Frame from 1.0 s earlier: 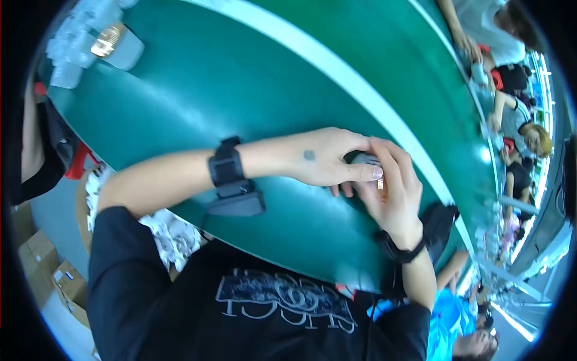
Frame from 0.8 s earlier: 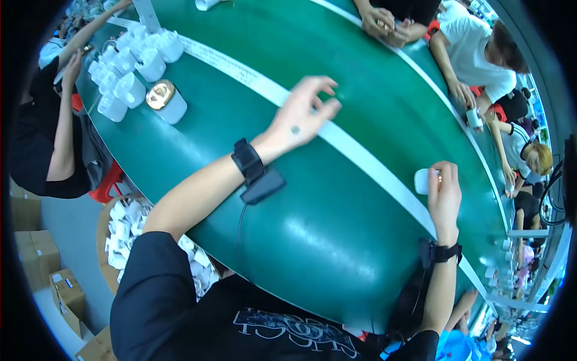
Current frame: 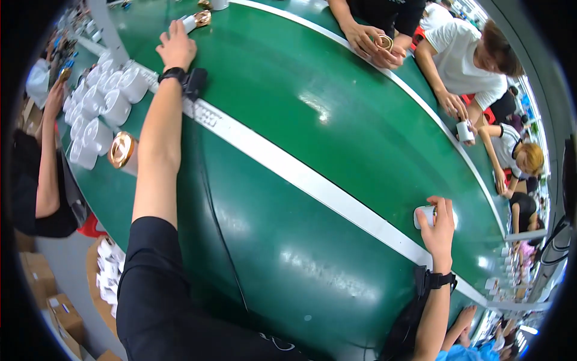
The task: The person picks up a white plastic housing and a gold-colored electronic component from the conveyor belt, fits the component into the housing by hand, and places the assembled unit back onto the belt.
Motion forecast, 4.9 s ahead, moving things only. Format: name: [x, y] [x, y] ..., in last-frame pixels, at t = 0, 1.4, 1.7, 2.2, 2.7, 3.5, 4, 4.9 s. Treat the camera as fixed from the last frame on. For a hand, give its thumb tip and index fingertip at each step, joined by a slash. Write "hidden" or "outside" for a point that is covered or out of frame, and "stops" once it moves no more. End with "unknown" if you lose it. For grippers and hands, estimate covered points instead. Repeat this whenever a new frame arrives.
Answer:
white housing with gold cap assembled: [427, 217] [430, 237] [430, 237] [430, 237] hidden hidden hidden hidden
white ribbed plastic housing: [187, 24] [389, 270] [375, 305] [355, 307] stops
gold electronic component: [203, 18] [370, 185] [398, 237] [401, 251] [397, 267] [427, 284] [421, 284] [415, 291]
left hand: [188, 40]/[179, 21] [355, 233]/[347, 217] [357, 282]/[355, 259] [364, 289]/[381, 265] [363, 295]/[375, 281] [356, 311]/[379, 286] stops
right hand: [420, 209]/[429, 200] [392, 247]/[407, 209] [380, 273]/[386, 254] [383, 285]/[383, 268] [369, 311]/[377, 281] [372, 320]/[388, 287] [365, 315]/[387, 284] [358, 324]/[373, 293]

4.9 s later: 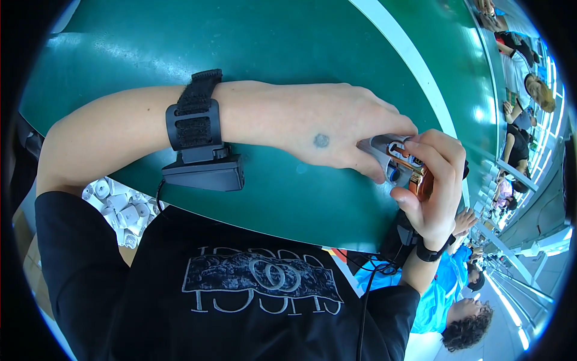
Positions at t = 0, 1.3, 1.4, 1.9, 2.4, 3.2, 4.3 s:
white ribbed plastic housing: [386, 156] [386, 149] [385, 151] [387, 150] [388, 158] [394, 167] [394, 169]
gold electronic component: [417, 173] [414, 163] [411, 163] [412, 165] [429, 175] [412, 183] [426, 184]
left hand: [374, 177]/[410, 139] [398, 180]/[405, 145] [395, 178]/[407, 143] [397, 171]/[400, 146] [375, 179]/[407, 139] [423, 178]/[404, 156] [377, 186]/[410, 149]
right hand: [380, 196]/[413, 142] [374, 192]/[412, 108] [378, 190]/[416, 111] [377, 192]/[417, 123] [380, 195]/[429, 133] [368, 216]/[420, 139] [389, 194]/[428, 148]

